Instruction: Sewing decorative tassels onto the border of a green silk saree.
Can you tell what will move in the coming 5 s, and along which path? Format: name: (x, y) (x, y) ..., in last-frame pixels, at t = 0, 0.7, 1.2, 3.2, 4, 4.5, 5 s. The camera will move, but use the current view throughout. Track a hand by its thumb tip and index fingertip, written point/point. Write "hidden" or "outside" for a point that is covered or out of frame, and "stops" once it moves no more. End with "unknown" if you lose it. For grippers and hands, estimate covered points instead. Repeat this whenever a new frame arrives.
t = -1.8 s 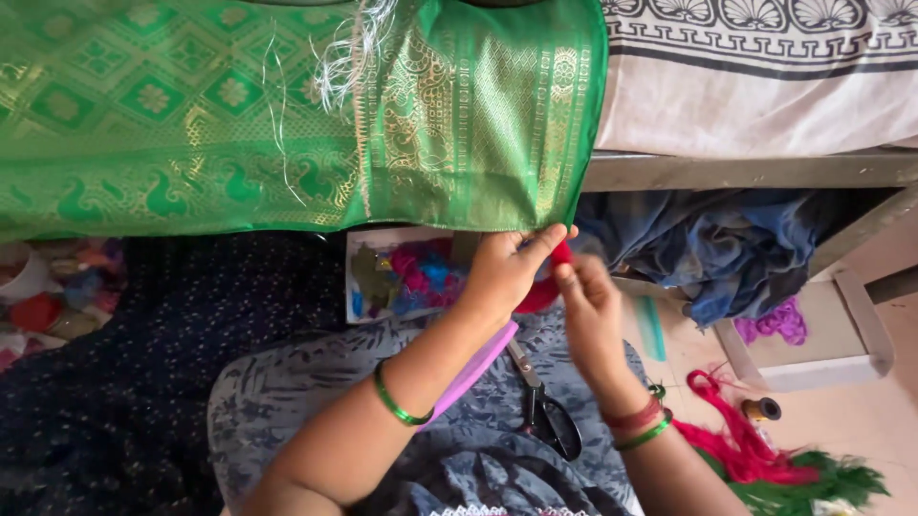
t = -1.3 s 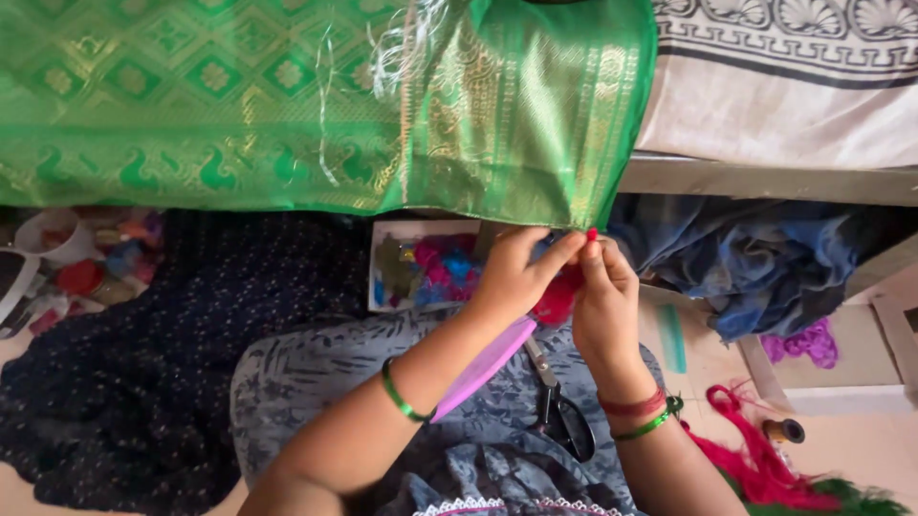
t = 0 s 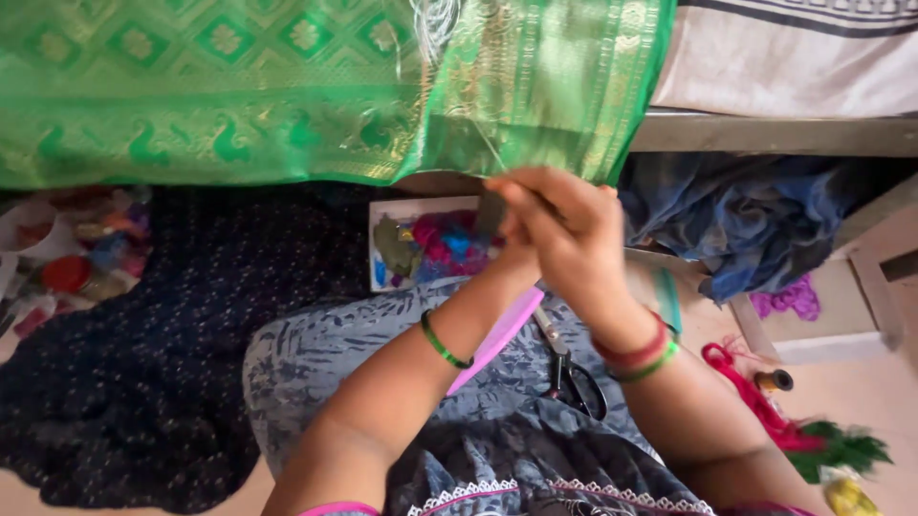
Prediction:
red silk thread bundle: hidden (575, 254) hidden (579, 201) (565, 244) (574, 235) (584, 207)
strand of silver thread: (491, 151) (549, 179) (489, 177) hidden (519, 229) (553, 231) (549, 231)
left hand: (601, 212)/(603, 201) (600, 191)/(608, 203) (572, 183)/(583, 185) (576, 172)/(589, 183) (587, 186)/(593, 199) (581, 176)/(590, 190) (590, 181)/(594, 194)
right hand: (509, 191)/(497, 184) (625, 263)/(617, 254) (534, 211)/(529, 193) outside (621, 294)/(613, 225) (675, 303)/(680, 292) (586, 251)/(607, 234)

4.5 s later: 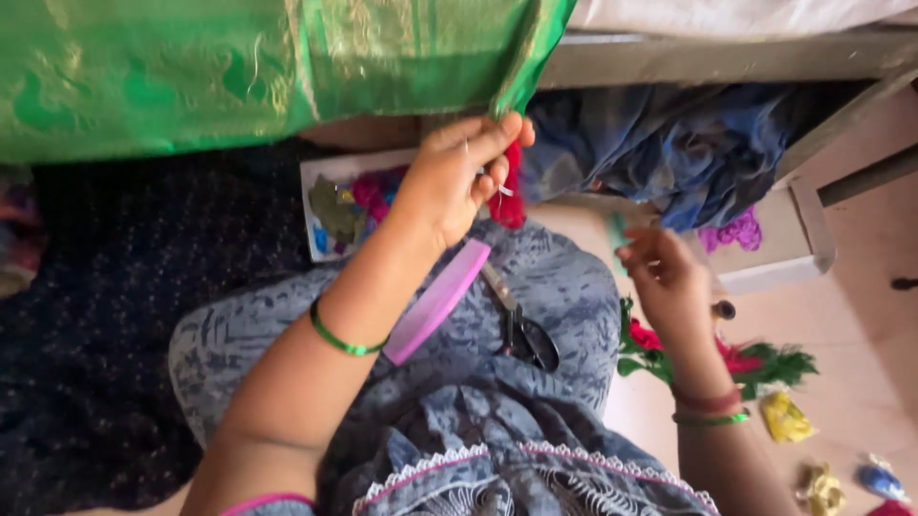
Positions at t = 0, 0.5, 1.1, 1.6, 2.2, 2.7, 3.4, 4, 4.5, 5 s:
red silk thread bundle: (509, 189) (518, 156) (503, 198) (528, 201) (535, 204) (540, 206) (499, 161) (525, 203) (504, 156) (501, 148)
strand of silver thread: (495, 185) (495, 185) (543, 159) (533, 173) (547, 183) (558, 191) (526, 119) (532, 190) (540, 133) (534, 122)
left hand: (511, 120)/(523, 137) (522, 126)/(529, 141) (537, 148)/(534, 165) (542, 136)/(547, 144) (510, 125)/(509, 115) (543, 146)/(552, 151) (539, 140)/(533, 139) (541, 146)/(546, 152) (540, 145)/(536, 145) (532, 132)/(524, 129)
right hand: (623, 251)/(628, 239) (522, 206)/(542, 186) (612, 133)/(608, 124) (528, 121)/(521, 110) (509, 102)/(511, 85) (607, 120)/(582, 69) (530, 105)/(528, 97) (573, 161)/(566, 115) (552, 129)/(526, 113) (548, 91)/(532, 35)

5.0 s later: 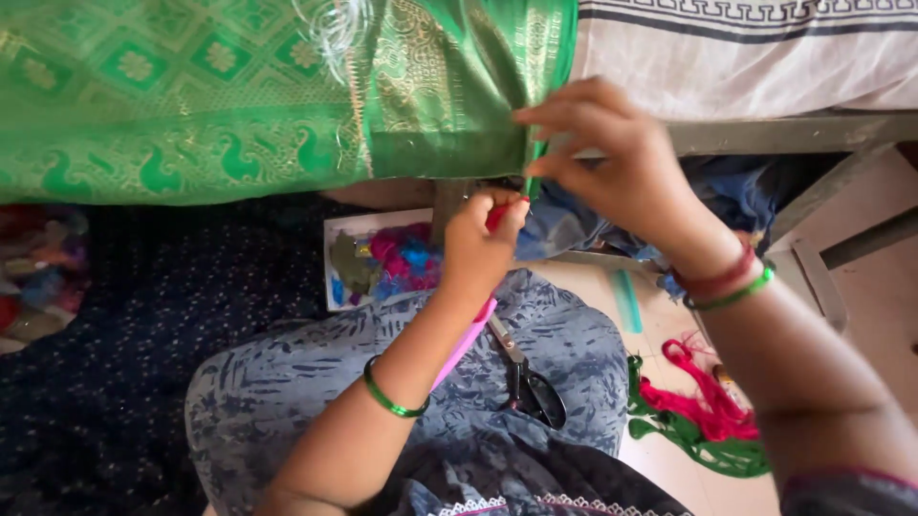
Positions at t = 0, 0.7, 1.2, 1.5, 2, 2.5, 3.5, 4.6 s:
red silk thread bundle: (496, 218) (507, 219) (503, 212) (533, 229) (538, 243) (526, 244) (522, 225) (529, 257)
strand of silver thread: (522, 199) (542, 201) (531, 197) (552, 200) (545, 202) (528, 211) (531, 205) hidden
left hand: (523, 205)/(517, 202) (535, 211)/(528, 203) (527, 201)/(523, 198) (547, 208)/(546, 203) (549, 235)/(531, 240) (523, 215)/(521, 215) (544, 225)/(537, 212) (525, 217)/(522, 222)
right hand: (529, 179)/(512, 140) (545, 192)/(529, 185) (524, 181)/(507, 155) (565, 200)/(567, 199) (552, 200)/(550, 204) (538, 198)/(536, 201) (564, 235)/(565, 231) (550, 225)/(532, 207)

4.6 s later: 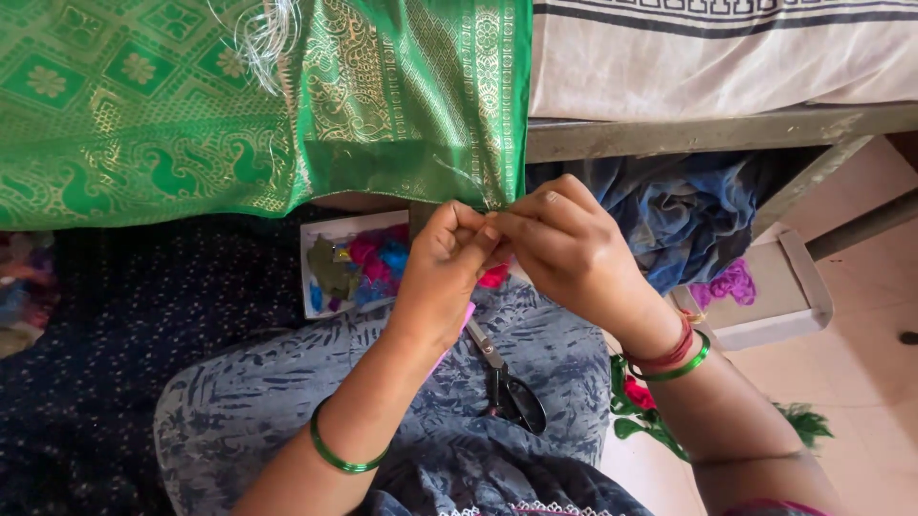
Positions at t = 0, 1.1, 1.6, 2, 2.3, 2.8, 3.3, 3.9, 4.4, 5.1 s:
red silk thread bundle: (493, 269) (529, 226) (513, 249) (514, 257) stops
strand of silver thread: hidden (533, 222) (506, 212) (528, 219) (521, 219) (518, 220) (527, 231) (440, 172) (502, 218) (532, 229)
left hand: (493, 225)/(490, 231) (526, 249)/(521, 245) (540, 251)/(533, 236) (497, 221)/(519, 173) (496, 225)/(492, 212) (496, 205)/(486, 212) (512, 226)/(516, 214) (467, 207)/(470, 209) (494, 227)/(489, 231) (525, 238)/(522, 227)
right hand: (513, 236)/(491, 219) (558, 216)/(548, 213) (531, 239)/(537, 234) (549, 222)/(546, 219) (548, 215)/(551, 211) (568, 238)/(534, 229) (542, 244)/(540, 235) (495, 214)/(485, 162) (522, 219)/(522, 209) (541, 234)/(543, 225)

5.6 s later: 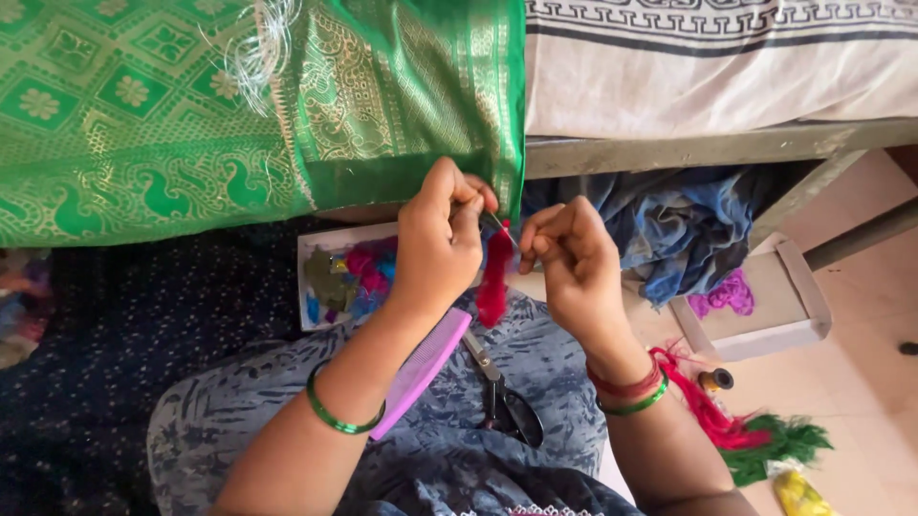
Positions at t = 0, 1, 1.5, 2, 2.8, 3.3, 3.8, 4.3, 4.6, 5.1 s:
red silk thread bundle: (495, 278) (515, 245) (509, 209) (500, 266) (514, 251) (518, 255) (504, 256) (504, 256) (500, 248) (503, 247)
black-handled scissors: (496, 387) (519, 373) (611, 397) (601, 305) (567, 383) (551, 389) (546, 385) (547, 389) (591, 370) (642, 256)
strand of silver thread: (505, 229) (516, 206) (500, 215) (492, 225) hidden hidden hidden hidden hidden hidden
left hand: (474, 192)/(465, 201) (516, 215)/(513, 215) (484, 227)/(481, 227) (476, 235)/(473, 238) (518, 213)/(521, 203) (527, 215)/(534, 200) (515, 212)/(519, 205) (518, 206)/(524, 187) (511, 200)/(521, 190) (502, 221)/(515, 221)
right hand: (540, 237)/(549, 239) (547, 429)/(549, 412) (628, 439)/(622, 436) (641, 371)/(640, 368) (603, 425)/(606, 397) (583, 426)/(582, 399) (581, 416)/(573, 394) (577, 423)/(575, 399) (617, 407)/(608, 369) (670, 319)/(689, 280)

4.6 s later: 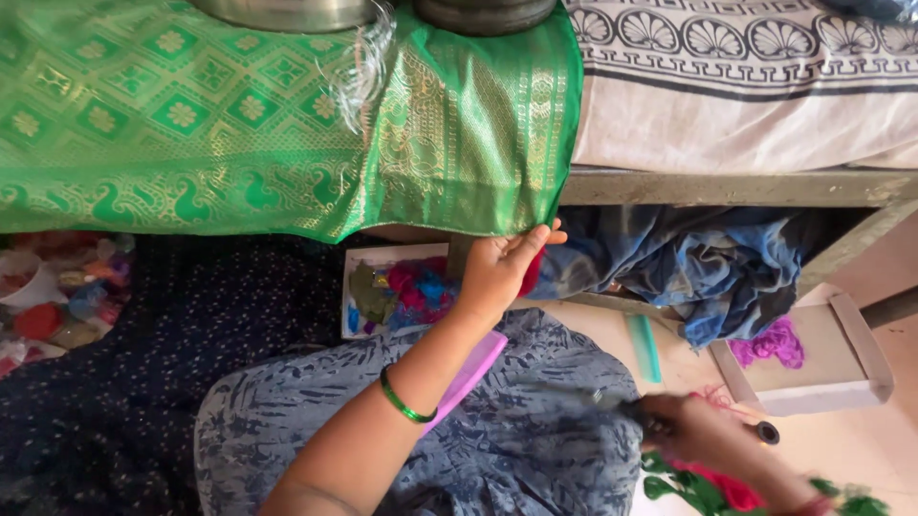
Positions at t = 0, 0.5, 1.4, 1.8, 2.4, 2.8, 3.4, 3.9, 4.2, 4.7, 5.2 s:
red silk thread bundle: (531, 269) (529, 271) (533, 281) (527, 283) (505, 308) (526, 361) (441, 308) (467, 338) (471, 300) hidden hidden
black-handled scissors: (614, 406) (668, 292) (609, 264) (602, 270) (622, 389) (502, 455) hidden hidden hidden hidden hidden
left hand: (543, 230)/(553, 222) (534, 250)/(546, 250) (532, 257)/(542, 260) (530, 261)/(540, 264) (491, 301)/(502, 307) (556, 314)/(569, 327) (444, 271)/(463, 280) (457, 309)/(473, 318) (415, 300)/(410, 282) (495, 342)/(505, 304) (481, 360)/(484, 315)
right hand: (639, 447)/(631, 407) (695, 357)/(716, 320) (636, 334)/(657, 288) (629, 335)/(652, 292) (650, 426)/(646, 407) (545, 427)/(531, 392) (507, 375)/(484, 360) (502, 321)/(469, 325) (537, 288)/(539, 280) (475, 340)/(477, 333) (618, 284)/(612, 278)

